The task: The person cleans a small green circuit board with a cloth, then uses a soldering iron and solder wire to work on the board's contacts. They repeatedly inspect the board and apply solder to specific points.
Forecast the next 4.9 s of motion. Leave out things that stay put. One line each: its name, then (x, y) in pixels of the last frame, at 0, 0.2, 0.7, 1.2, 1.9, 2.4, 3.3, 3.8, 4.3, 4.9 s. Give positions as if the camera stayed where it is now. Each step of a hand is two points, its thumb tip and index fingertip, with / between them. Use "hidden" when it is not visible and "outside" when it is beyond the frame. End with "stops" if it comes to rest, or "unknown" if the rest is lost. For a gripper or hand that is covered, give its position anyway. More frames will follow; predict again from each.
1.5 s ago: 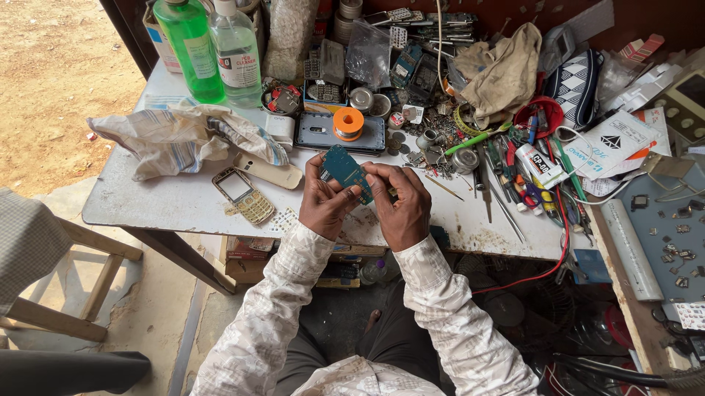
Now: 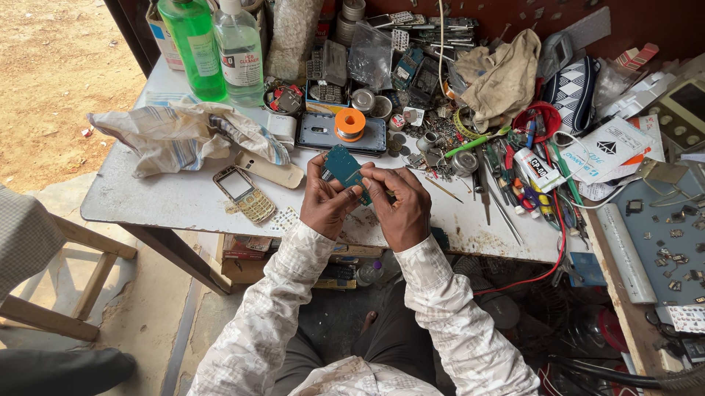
left hand: (359, 184)/(336, 153) (360, 184)/(337, 150) (360, 184)/(337, 152) (360, 184)/(338, 150) (361, 183)/(338, 151) (359, 184)/(339, 150) (361, 185)/(343, 151) (362, 190)/(349, 158) stops
right hand: (370, 181)/(368, 167) (373, 178)/(371, 165) (370, 181)/(369, 167) (374, 179)/(371, 168) (372, 180)/(370, 169) (375, 177)/(376, 168) (368, 183)/(369, 172) (404, 180)/(407, 174) (377, 183)/(379, 172) (376, 183)/(376, 171)

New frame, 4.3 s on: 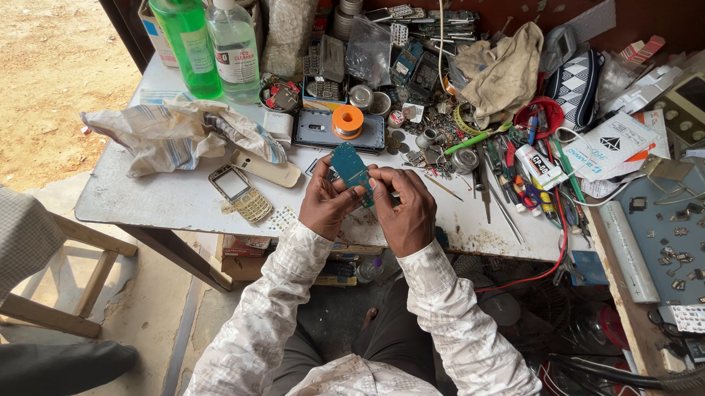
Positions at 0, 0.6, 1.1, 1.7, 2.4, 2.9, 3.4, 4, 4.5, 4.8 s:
right hand: (375, 182)/(376, 170) (374, 182)/(374, 169) (371, 183)/(371, 171) (374, 180)/(372, 168) (375, 179)/(374, 167) (370, 182)/(370, 170) (370, 182)/(370, 170) (369, 182)/(368, 169) (369, 182)/(368, 170) (391, 177)/(393, 170)

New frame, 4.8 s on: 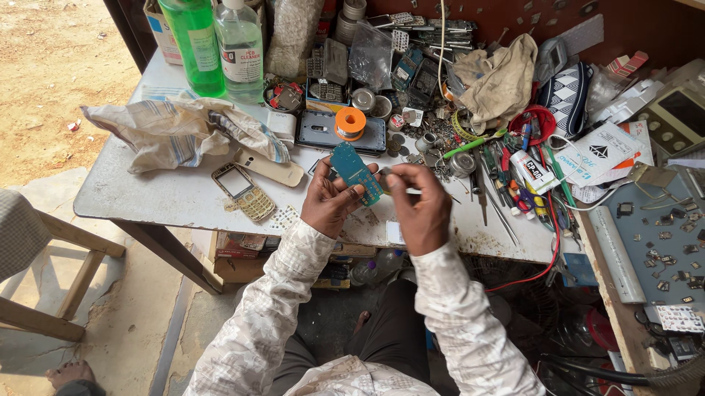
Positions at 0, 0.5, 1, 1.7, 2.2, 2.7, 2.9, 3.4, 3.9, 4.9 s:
small green circuit board: (356, 173) (363, 177) (360, 181) (361, 181) (361, 183) (366, 183) stops
flat black scraping blade: (386, 174) (426, 199) (470, 225) stops
left hand: (363, 185)/(349, 154) (367, 187)/(359, 154) (362, 184)/(362, 163) (364, 184)/(364, 163) (366, 188)/(362, 165) (360, 187)/(358, 156) (367, 190)/(361, 158) (367, 188)/(363, 160) stops
right hand: (393, 178)/(394, 172) (390, 199)/(404, 186) (376, 201)/(385, 195) (377, 202)/(385, 196) (377, 204)/(382, 198) stops

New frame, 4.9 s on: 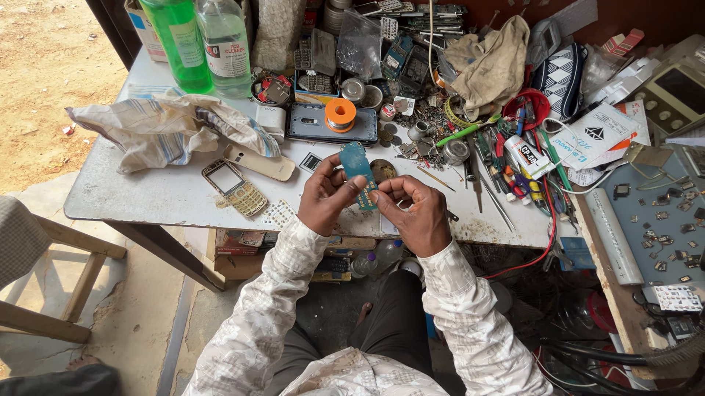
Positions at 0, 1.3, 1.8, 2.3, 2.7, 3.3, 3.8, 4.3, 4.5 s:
small green circuit board: (359, 176) (359, 177) (360, 173) (363, 173) (364, 175) (364, 171) (356, 167) (347, 162) (347, 163)
flat black scraping blade: (451, 215) (451, 215) (451, 215) (451, 215) (426, 185) (452, 213) (487, 216) hidden hidden
right hand: (374, 196)/(379, 191) (377, 195)/(383, 190) (424, 172)/(426, 162) (447, 173)/(454, 160) (427, 200)/(432, 190) (461, 223)/(456, 208) (480, 231)/(479, 219) (365, 178)/(362, 165) (365, 173)/(366, 163)

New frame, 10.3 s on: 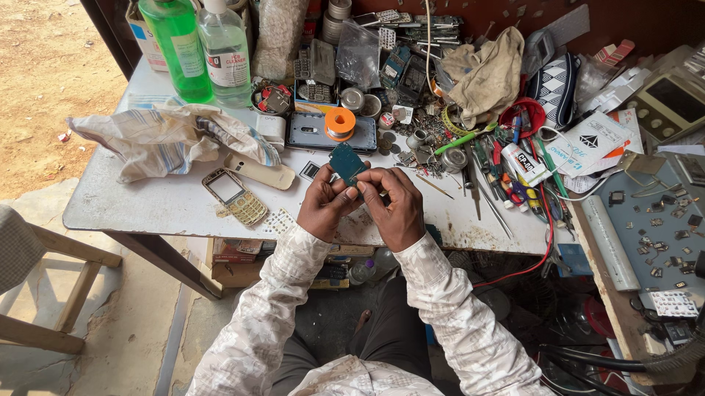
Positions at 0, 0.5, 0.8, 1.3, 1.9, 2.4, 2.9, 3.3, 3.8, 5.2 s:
small green circuit board: (350, 168) (355, 173) (353, 173) (354, 179) (358, 206) (372, 226) (363, 245) (377, 246) (372, 248) (380, 241)
flat black scraping blade: hidden (382, 173) (455, 193) (486, 224) stops
left hand: (357, 186)/(353, 156) (356, 186)/(351, 158) (351, 182)/(349, 161) (345, 187)/(349, 163) (348, 216)/(346, 190) (341, 251)/(340, 226) (347, 250)/(353, 243) (349, 258)/(349, 240) (349, 256)/(358, 250) (364, 247)/(367, 247)
right hand: (363, 185)/(363, 178) (385, 182)/(385, 172) (457, 198)/(452, 184) (395, 204)/(406, 180) (376, 230)/(381, 218) (386, 252)/(386, 241) (378, 270)/(381, 259) (387, 269)/(387, 260) stops

